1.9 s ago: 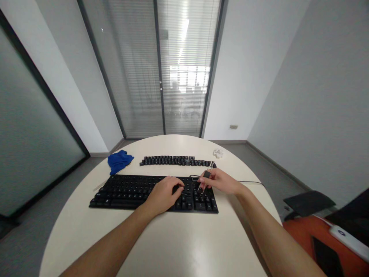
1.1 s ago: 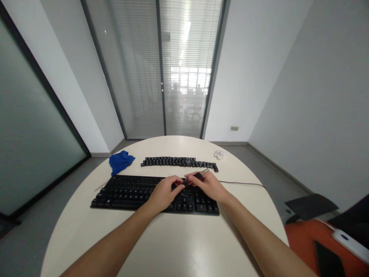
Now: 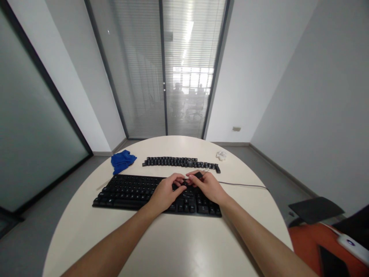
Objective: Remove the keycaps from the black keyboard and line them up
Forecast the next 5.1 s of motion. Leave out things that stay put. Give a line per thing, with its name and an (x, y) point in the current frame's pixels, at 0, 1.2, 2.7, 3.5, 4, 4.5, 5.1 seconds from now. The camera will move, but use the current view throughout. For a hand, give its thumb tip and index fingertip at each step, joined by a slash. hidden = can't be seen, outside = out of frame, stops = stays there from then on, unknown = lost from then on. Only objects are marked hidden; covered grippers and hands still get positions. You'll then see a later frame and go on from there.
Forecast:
wire keycap puller with black handle: (198, 176) (199, 181) (220, 170) (223, 165) (209, 179) (205, 180) (204, 182)
small black keycap: (186, 182) (187, 185) (215, 170) stops
left hand: (185, 187)/(187, 181) (188, 186)/(185, 187) (186, 187)/(186, 184) (187, 194)/(189, 190) stops
right hand: (190, 176)/(186, 177) (189, 187)/(184, 183) (216, 173)/(215, 170) (220, 159)/(210, 165) (200, 175)/(197, 186) (195, 179)/(198, 189) (196, 188)/(197, 190)

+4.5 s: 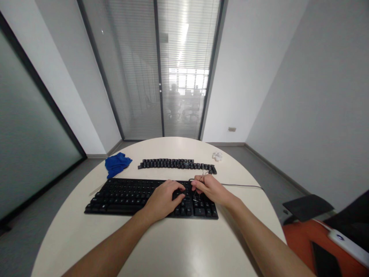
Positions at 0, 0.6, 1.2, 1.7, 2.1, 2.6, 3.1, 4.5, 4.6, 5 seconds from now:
wire keycap puller with black handle: (201, 182) (200, 183) (199, 184) (199, 183) (203, 178) (195, 178) stops
small black keycap: hidden hidden (197, 196) (197, 196) (197, 192) (184, 184) stops
left hand: (183, 195)/(185, 192) (183, 195)/(185, 192) (184, 197)/(186, 193) (184, 198)/(186, 193) (184, 198)/(186, 193) (182, 188)/(182, 187) stops
right hand: (190, 181)/(194, 191) (192, 190)/(193, 192) (196, 192)/(205, 198) (196, 192)/(203, 196) (198, 184)/(199, 184) (187, 182)/(185, 181) (187, 182)/(185, 183) (185, 181)/(182, 182) (184, 181)/(182, 182) (186, 181)/(183, 179)

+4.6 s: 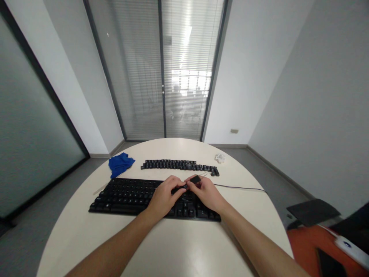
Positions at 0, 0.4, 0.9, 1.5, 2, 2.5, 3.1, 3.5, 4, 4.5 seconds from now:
wire keycap puller with black handle: (195, 180) (195, 180) (197, 183) (207, 174) (215, 171) (213, 172) (213, 172) (214, 172) stops
small black keycap: (186, 187) (186, 187) (187, 184) (197, 175) (210, 173) (209, 174) (209, 173) (209, 173) (210, 173) (206, 172)
right hand: (187, 182)/(185, 183) (189, 182)/(186, 180) (190, 181)/(186, 184) (199, 174)/(197, 174) (210, 172)/(210, 172) (210, 174)/(210, 173) (209, 175)/(210, 172) (210, 175)/(210, 172) (215, 176)/(213, 173) (211, 173)/(211, 171)

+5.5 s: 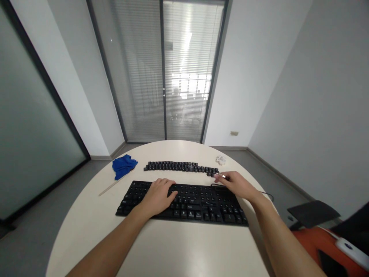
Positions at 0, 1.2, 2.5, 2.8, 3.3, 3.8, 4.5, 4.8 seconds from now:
wire keycap puller with black handle: (224, 177) (206, 182) (212, 186) (212, 188) (211, 189) (206, 189) (205, 190) (200, 190)
right hand: (215, 177)/(217, 184) (199, 178)/(200, 188) (203, 189)/(209, 195) (203, 191)/(210, 196) (200, 194)/(208, 197) (196, 192)/(203, 196) (195, 195)/(201, 198) (190, 195)/(197, 197)

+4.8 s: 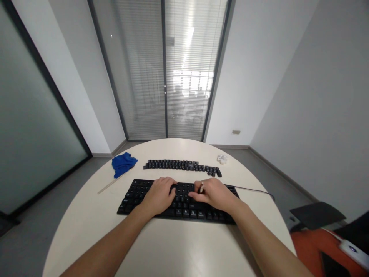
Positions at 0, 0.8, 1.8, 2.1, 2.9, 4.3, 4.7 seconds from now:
wire keycap puller with black handle: (200, 189) (204, 190) (202, 183) (200, 183) (222, 170) stops
wide black keycap: (196, 199) (196, 199) (192, 193) (186, 189) (180, 188) (192, 173) (191, 172)
left hand: (174, 188)/(177, 186) (174, 188)/(177, 185) (184, 192)/(184, 185) (185, 193)/(186, 189) (180, 190)/(183, 186) (188, 175)/(190, 172) (186, 175)/(187, 172)
right hand: (189, 195)/(197, 197) (198, 194)/(198, 198) (196, 183)/(195, 189) (192, 183)/(193, 188) (213, 165)/(212, 175) (217, 163)/(214, 176) (213, 165)/(211, 177)

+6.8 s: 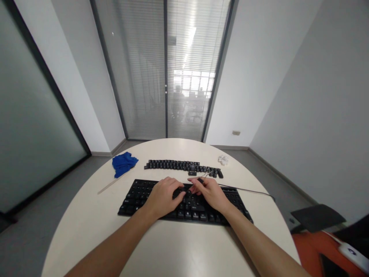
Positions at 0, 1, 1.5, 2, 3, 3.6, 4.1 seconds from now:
wire keycap puller with black handle: (199, 181) (198, 183) (199, 183) (200, 182) (208, 178) stops
small black keycap: (189, 193) (187, 193) (186, 191) (187, 189) (184, 174) stops
left hand: (183, 193)/(183, 189) (187, 198)/(189, 194) (185, 196)/(187, 190) (185, 193)/(190, 189) (183, 177)/(185, 174) (184, 174)/(186, 171) (186, 175)/(186, 171)
right hand: (192, 179)/(189, 184) (190, 183)/(187, 190) (191, 182)/(187, 188) (192, 180)/(189, 187) (199, 176)/(198, 184) stops

